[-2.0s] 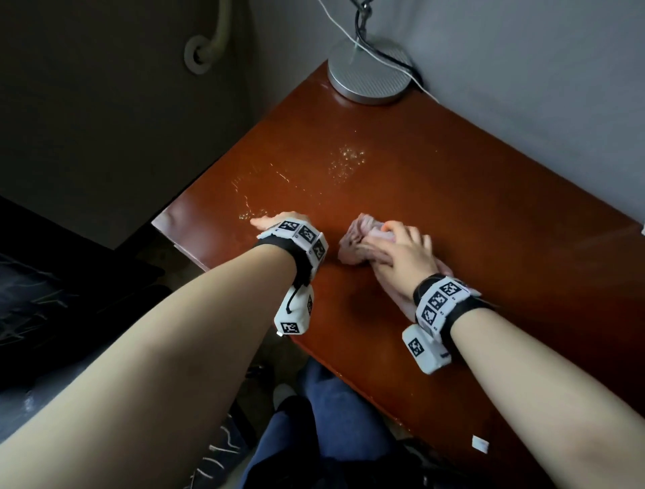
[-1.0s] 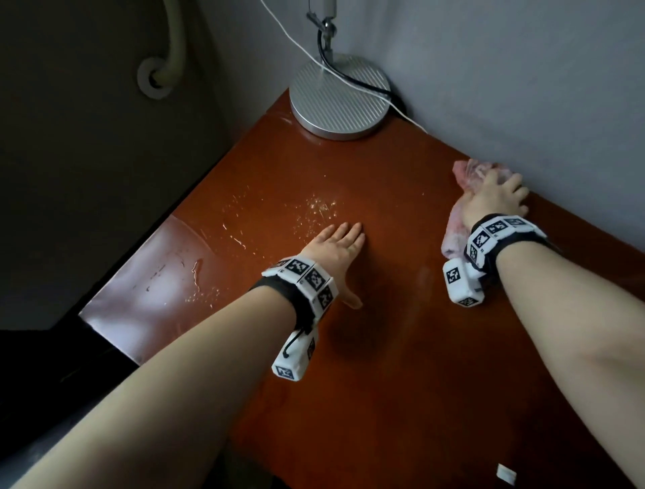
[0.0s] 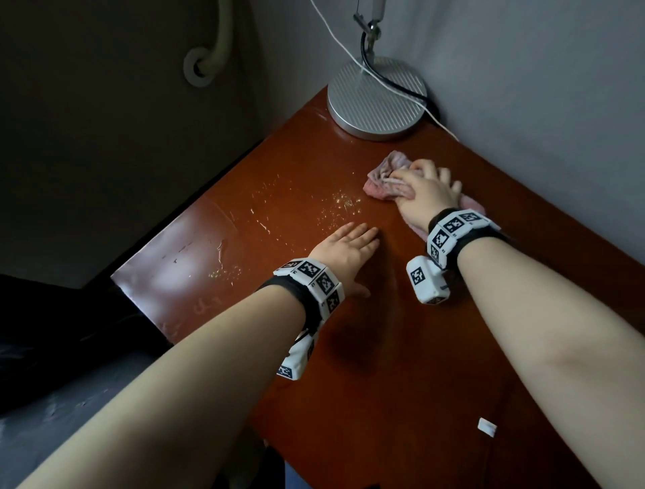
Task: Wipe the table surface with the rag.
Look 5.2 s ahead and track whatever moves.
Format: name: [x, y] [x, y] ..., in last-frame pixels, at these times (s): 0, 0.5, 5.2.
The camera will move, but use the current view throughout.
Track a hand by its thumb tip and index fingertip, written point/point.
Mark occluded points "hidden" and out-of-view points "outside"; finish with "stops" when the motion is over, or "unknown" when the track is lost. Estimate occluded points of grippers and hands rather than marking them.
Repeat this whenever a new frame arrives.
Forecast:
pink rag: [395, 179] [367, 240] [295, 270]
left hand: [371, 291]/[381, 232] [304, 338]/[286, 255] [210, 291]/[164, 270]
right hand: [399, 199]/[392, 179] [370, 264]/[365, 239] [306, 286]/[289, 270]

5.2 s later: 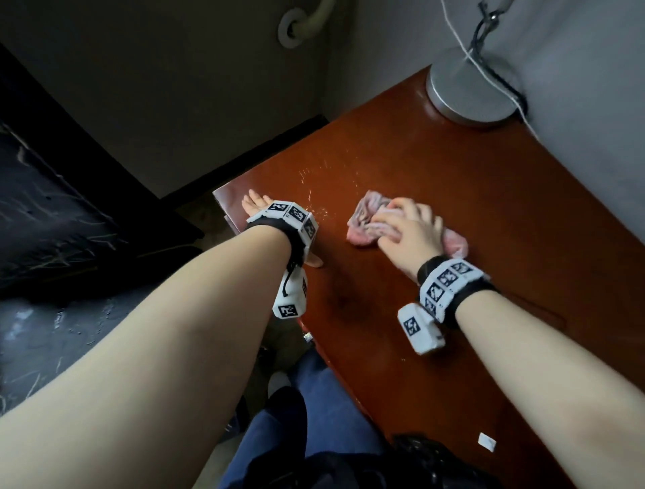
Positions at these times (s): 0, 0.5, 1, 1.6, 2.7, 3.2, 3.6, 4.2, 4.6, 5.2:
pink rag: [378, 222] [454, 263] [495, 385] [473, 437] [429, 281] [377, 209] [327, 260] [316, 272] [310, 256] [268, 196]
left hand: [299, 224]/[261, 197] [320, 262]/[257, 194] [317, 272]/[267, 229] [323, 291]/[283, 264] [314, 266]/[254, 205] [291, 243]/[236, 188] [274, 258]/[234, 206] [259, 254]/[242, 223] [241, 226]/[230, 201] [250, 251]/[206, 209]
right hand: [385, 238]/[371, 221] [448, 269]/[465, 247] [488, 387]/[519, 366] [445, 434]/[490, 419] [416, 276]/[455, 259] [365, 209]/[387, 179] [322, 253]/[330, 231] [324, 314]/[309, 258] [308, 289]/[301, 241] [250, 221]/[275, 186]

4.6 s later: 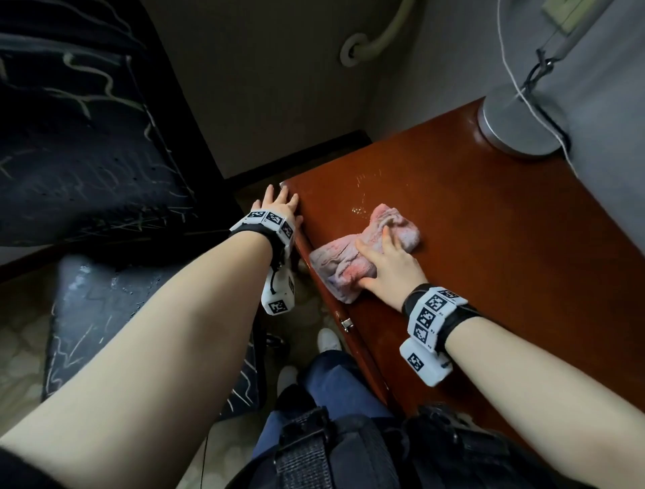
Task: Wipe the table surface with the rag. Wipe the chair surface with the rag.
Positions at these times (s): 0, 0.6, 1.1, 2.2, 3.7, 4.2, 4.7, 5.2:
pink rag: [361, 250] [331, 193] [324, 192] [358, 167] [440, 126] [427, 109] [407, 95] [369, 90]
left hand: [302, 216]/[294, 194] [309, 238]/[275, 197] [334, 248]/[276, 191] [352, 227]/[321, 163] [396, 202]/[383, 136] [395, 200]/[383, 135] [397, 200]/[382, 136] [361, 170]/[343, 137]
right hand: [356, 279]/[355, 236] [314, 212]/[337, 185] [343, 207]/[317, 186] [363, 190]/[361, 157] [458, 147]/[439, 120] [447, 120]/[422, 102] [438, 107]/[415, 85] [390, 121]/[380, 83]

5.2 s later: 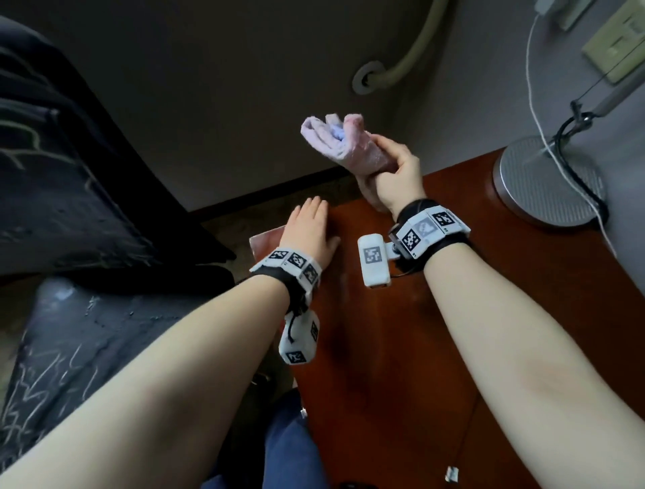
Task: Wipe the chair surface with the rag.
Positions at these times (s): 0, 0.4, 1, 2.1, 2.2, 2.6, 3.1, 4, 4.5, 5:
pink rag: [351, 147] [220, 206] outside outside outside outside outside outside outside outside
left hand: [340, 232]/[324, 192] [230, 233]/[222, 216] outside outside outside outside outside outside outside/[7, 418] [18, 408]/[2, 415]
right hand: [375, 182]/[363, 140] [254, 238]/[232, 198] outside outside outside outside outside outside outside outside

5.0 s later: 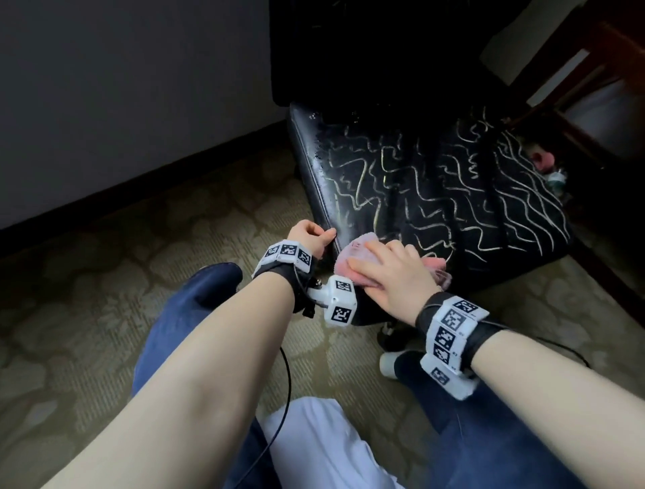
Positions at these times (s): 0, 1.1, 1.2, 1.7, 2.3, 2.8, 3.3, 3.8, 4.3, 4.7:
pink rag: [363, 258] [394, 292] [415, 288] [421, 317] [385, 253] [385, 267] [398, 291] [420, 318] [407, 279] [411, 242]
left hand: [334, 228]/[321, 236] [364, 242]/[344, 256] [377, 249]/[352, 260] [364, 247]/[340, 250] [356, 246]/[343, 245] [348, 237]/[330, 236] [344, 234]/[324, 233] [345, 240]/[329, 237] [355, 245]/[334, 253] [386, 264]/[353, 259]
right hand: [369, 286]/[352, 270] [398, 319]/[386, 296] [411, 301]/[412, 281] [427, 336]/[420, 317] [385, 276]/[379, 249] [383, 287]/[379, 265] [398, 298]/[404, 286] [433, 307]/[451, 313] [407, 278]/[415, 262] [415, 254]/[413, 232]

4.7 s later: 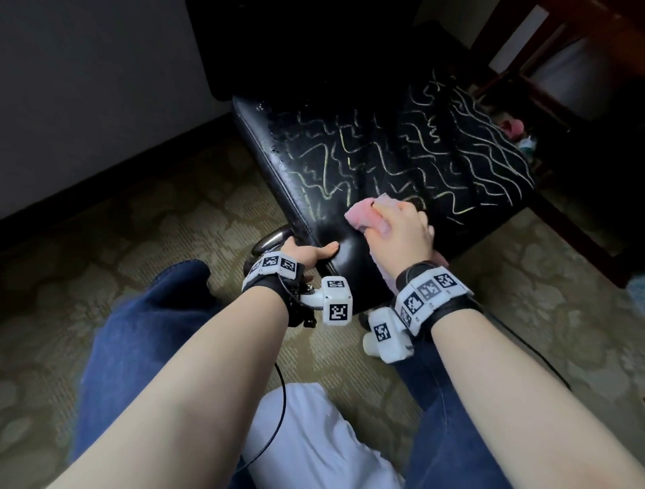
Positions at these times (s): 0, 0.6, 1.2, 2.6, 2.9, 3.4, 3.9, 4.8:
pink rag: [371, 218] [371, 239] [370, 238] [315, 227] [347, 183] [315, 212] [356, 174] [331, 163]
left hand: [346, 242]/[318, 241] [349, 238]/[324, 250] [347, 245]/[328, 252] [334, 255]/[301, 227] [341, 250]/[284, 225] [335, 251]/[292, 223] [340, 251]/[292, 226] [324, 220]/[265, 174]
right hand: [375, 229]/[372, 207] [368, 239]/[371, 219] [367, 237]/[370, 220] [319, 235]/[301, 214] [344, 180]/[345, 166] [315, 218]/[306, 200] [358, 171]/[359, 160] [328, 168]/[327, 153]

